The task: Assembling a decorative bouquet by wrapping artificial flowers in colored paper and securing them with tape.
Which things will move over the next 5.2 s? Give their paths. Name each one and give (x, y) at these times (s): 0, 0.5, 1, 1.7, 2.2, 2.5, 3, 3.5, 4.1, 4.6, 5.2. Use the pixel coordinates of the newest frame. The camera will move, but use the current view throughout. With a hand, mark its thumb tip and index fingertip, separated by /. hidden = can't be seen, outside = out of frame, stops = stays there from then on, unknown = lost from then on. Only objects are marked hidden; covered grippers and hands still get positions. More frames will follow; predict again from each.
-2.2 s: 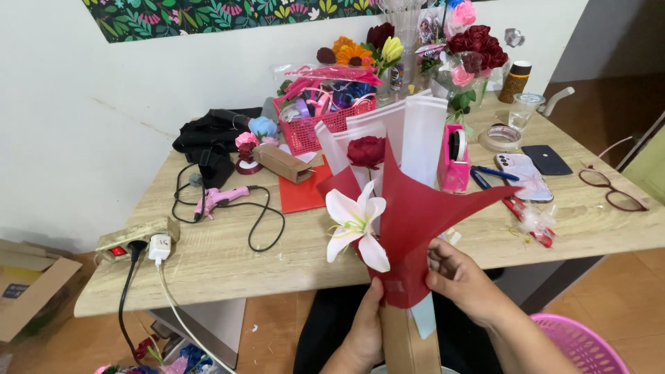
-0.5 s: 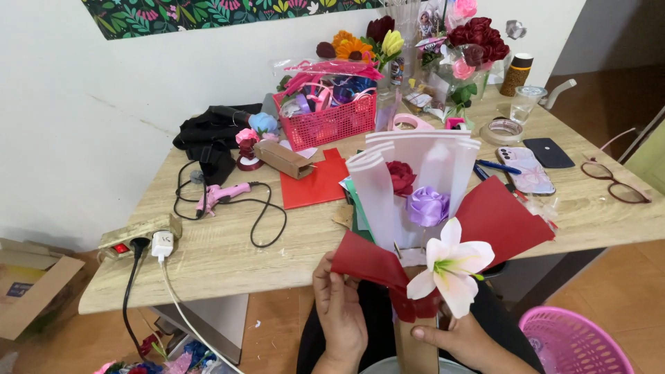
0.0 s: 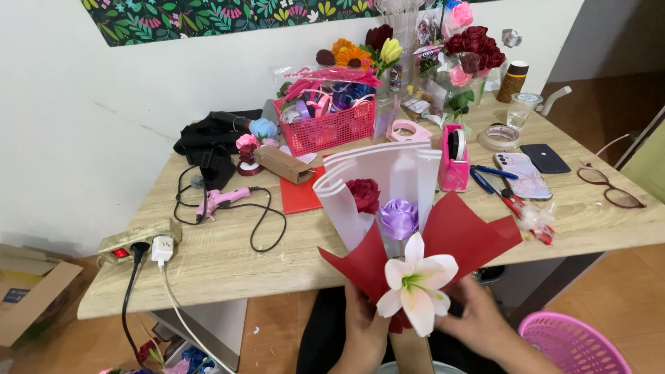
flower bouquet in red and white wrapping: (400, 252) (394, 258) (384, 247) (319, 238) (341, 236) (336, 234) (307, 229) (352, 236) (370, 250) (327, 249) (316, 246)
light green paper sheet: (405, 243) (405, 243) (405, 243) (405, 243) (405, 243) (405, 243) (405, 243) (405, 243) (405, 243) (405, 243) (388, 197)
left hand: (395, 297)/(371, 261) (362, 299)/(368, 281) (350, 287)/(363, 263) (291, 284)/(294, 257) (314, 273)/(321, 250) (311, 271)/(314, 248) (296, 279)/(290, 256) (334, 276)/(332, 257) (368, 298)/(349, 281) (341, 302)/(315, 301) (322, 294)/(307, 291)
right hand: (440, 316)/(444, 264) (502, 279)/(503, 269) (501, 272)/(507, 239) (498, 266)/(507, 244) (531, 269)/(538, 250) (517, 268)/(521, 252) (481, 277)/(480, 261) (443, 293)/(438, 277) (392, 317)/(395, 285) (404, 271)/(402, 238) (418, 213)/(417, 211)

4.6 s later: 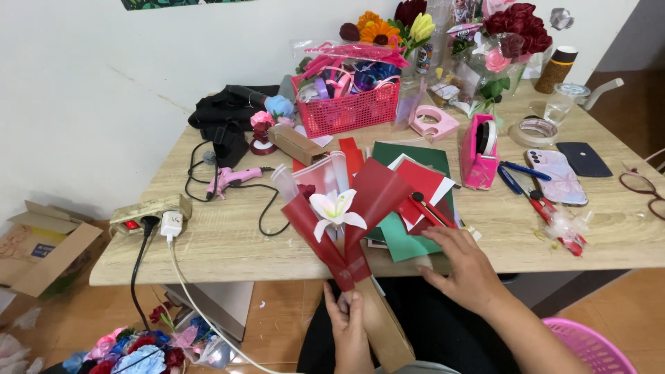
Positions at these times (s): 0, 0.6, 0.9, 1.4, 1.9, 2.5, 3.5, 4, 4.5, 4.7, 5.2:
flower bouquet in red and white wrapping: (341, 239) (329, 237) (333, 233) (341, 234) (346, 224) (333, 222) stops
light green paper sheet: (405, 239) (419, 195) (437, 178) (439, 196) (419, 260) (495, 332) (385, 279) (405, 300) (409, 298) (389, 294) (388, 298)
left hand: (351, 295)/(325, 289) (333, 286)/(318, 280) (348, 282)/(337, 273) (351, 284)/(341, 269) (346, 275)/(327, 267) (397, 328)/(434, 295) (314, 286)/(319, 278) (336, 283)/(342, 278) (365, 284)/(339, 251) (354, 273)/(330, 245) (360, 289)/(334, 261)
right hand: (420, 270)/(421, 235) (440, 209)/(439, 206) (471, 184)/(469, 167) (455, 252)/(462, 246) (457, 306)/(445, 292) (521, 318)/(513, 294) (437, 255)/(431, 235) (442, 283)/(457, 226) (417, 256)/(412, 253) (395, 248)/(390, 240) (397, 256)/(394, 232)

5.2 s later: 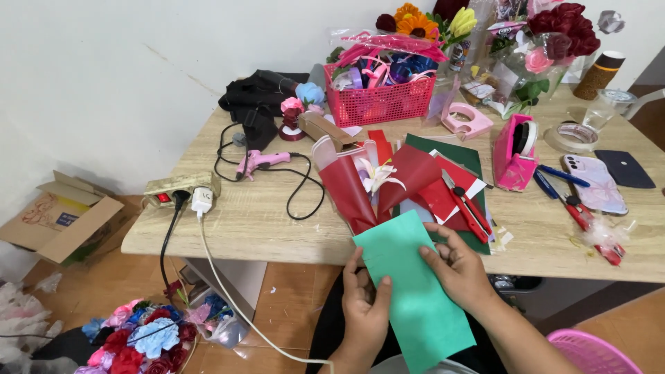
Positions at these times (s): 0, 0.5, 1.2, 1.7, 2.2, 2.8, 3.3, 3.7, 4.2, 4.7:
light green paper sheet: (414, 289) (423, 286) (446, 321) (431, 301) (417, 291) (408, 282) (404, 280) (397, 281) (394, 282) (392, 283)
left hand: (386, 278)/(359, 248) (396, 285)/(389, 257) (419, 306)/(416, 281) (394, 273)/(393, 268) (375, 254)/(354, 229) (358, 243)/(319, 227) (356, 241)/(317, 225) (352, 245)/(326, 232) (353, 242)/(343, 235) (356, 242)/(354, 240)
right hand: (424, 248)/(422, 224) (450, 276)/(439, 245) (475, 302)/(461, 280) (452, 262)/(443, 255) (425, 245)/(427, 212) (408, 226)/(411, 206) (405, 217)/(407, 201) (398, 223)/(401, 212) (393, 225)/(393, 217) (391, 227)/(394, 216)

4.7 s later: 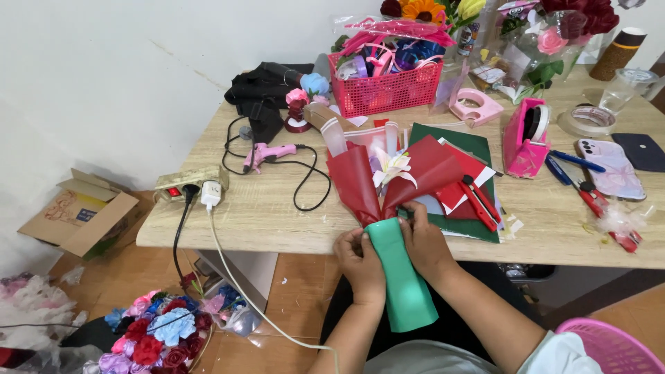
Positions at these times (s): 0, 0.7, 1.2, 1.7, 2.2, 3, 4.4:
flower bouquet in red and white wrapping: (382, 199) (387, 196) (369, 207) (373, 210) (392, 193) (410, 187) (345, 206)
light green paper sheet: (400, 274) (410, 290) (411, 293) (427, 302) (398, 291) (367, 243) (414, 273)
left hand: (363, 235)/(362, 232) (382, 249)/(382, 239) (387, 245)/(381, 240) (399, 243)/(380, 224) (398, 243)/(367, 218) (391, 236)/(352, 226) (375, 230)/(368, 222)
right hand: (398, 218)/(402, 208) (407, 238)/(428, 210) (429, 244)/(411, 226) (461, 248)/(420, 231) (433, 270)/(431, 227) (434, 270)/(437, 244) (558, 135)/(557, 141)

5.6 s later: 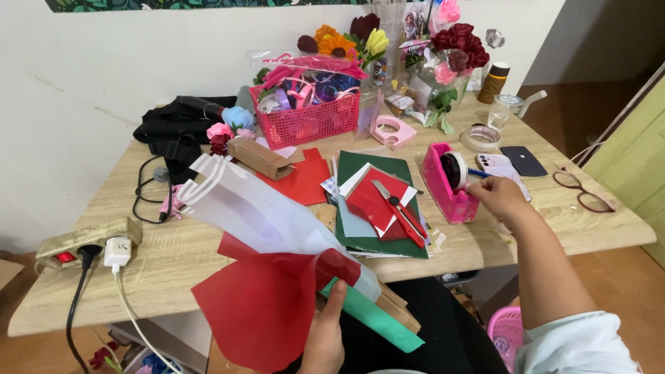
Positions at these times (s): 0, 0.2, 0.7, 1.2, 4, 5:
flower bouquet in red and white wrapping: (296, 260) (299, 263) (297, 266) (296, 264) (297, 316) (349, 213)
light green paper sheet: (376, 317) (379, 315) (383, 312) (383, 311) (375, 304) (400, 304)
left hand: (340, 282)/(317, 261) (342, 280)/(323, 260) (349, 286)/(325, 269) (346, 280)/(330, 266) (342, 361)/(339, 341) (385, 286)/(363, 257)
right hand: (467, 184)/(475, 196) (469, 186)/(477, 195) (484, 175)/(481, 188) (483, 189)/(479, 194) (371, 295)/(401, 280) (395, 288)/(393, 232)

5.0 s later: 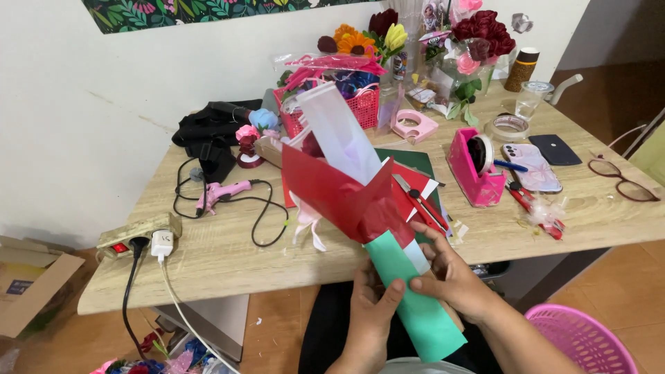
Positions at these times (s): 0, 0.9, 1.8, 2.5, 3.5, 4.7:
flower bouquet in red and white wrapping: (364, 208) (378, 225) (332, 264) (341, 262) (308, 275) (316, 270)
light green paper sheet: (416, 297) (459, 316) (421, 249) (429, 245) (388, 236) (399, 236)
left hand: (399, 278)/(379, 251) (398, 291)/(378, 252) (377, 272)/(354, 251) (382, 273)/(357, 249) (350, 274)/(328, 258) (359, 271)/(335, 252)
right hand: (410, 281)/(409, 226) (448, 327)/(409, 321) (391, 285)/(386, 272) (404, 270)/(390, 268) (490, 167)/(493, 176) (501, 182)/(502, 185)

